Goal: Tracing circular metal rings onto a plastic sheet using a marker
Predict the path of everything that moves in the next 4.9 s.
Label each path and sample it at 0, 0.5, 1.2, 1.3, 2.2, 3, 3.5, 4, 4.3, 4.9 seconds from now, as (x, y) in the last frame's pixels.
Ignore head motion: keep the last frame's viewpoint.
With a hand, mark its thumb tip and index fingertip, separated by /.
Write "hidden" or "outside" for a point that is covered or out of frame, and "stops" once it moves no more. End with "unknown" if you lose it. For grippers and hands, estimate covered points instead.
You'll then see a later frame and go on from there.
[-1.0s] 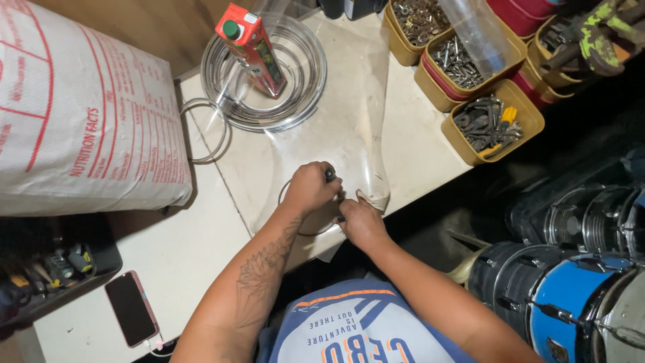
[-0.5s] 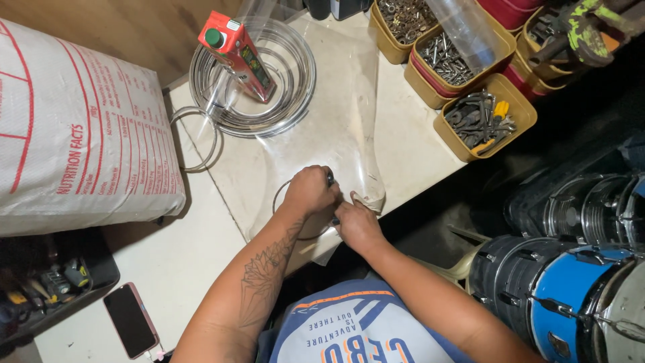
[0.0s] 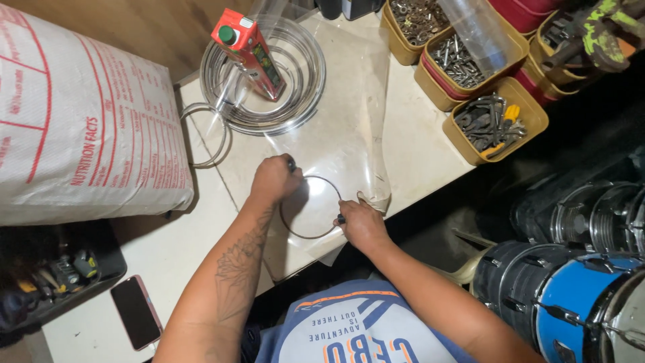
green marker with black end: (290, 164) (270, 203) (302, 246) (307, 247) (314, 235) (255, 207) (237, 210) (252, 208) (283, 208) (334, 198)
black marker cap: (341, 219) (341, 217) (342, 217) (341, 218) (341, 217) (350, 232) (349, 233) (350, 237) stops
left hand: (298, 172)/(292, 167) (278, 206)/(271, 200) (309, 251)/(303, 242) (313, 251)/(307, 242) (323, 240)/(315, 229) (261, 212)/(252, 204) (241, 212)/(231, 209) (258, 210)/(247, 204) (290, 213)/(282, 203) (341, 209)/(333, 200)
right hand: (338, 223)/(339, 208) (338, 222)/(338, 204) (337, 222)/(337, 202) (337, 222)/(338, 203) (338, 222)/(339, 206) (342, 233)/(338, 223) (341, 234)/(337, 223) (340, 240)/(334, 227) (338, 243)/(333, 230) (339, 245)/(349, 237)

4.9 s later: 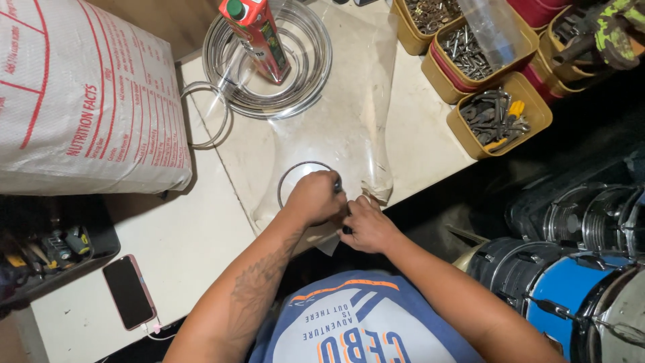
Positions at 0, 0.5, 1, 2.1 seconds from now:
green marker with black end: (337, 187) (351, 181) (340, 156) (335, 215)
black marker cap: (347, 230) (346, 230) (346, 230) (350, 214)
left hand: (343, 197)/(335, 189) (348, 190)/(344, 182) (345, 166)/(336, 158) (336, 223)/(335, 210)
right hand: (338, 234)/(349, 226) (338, 233)/(348, 229) (337, 233)/(336, 221) (350, 220)/(339, 195)

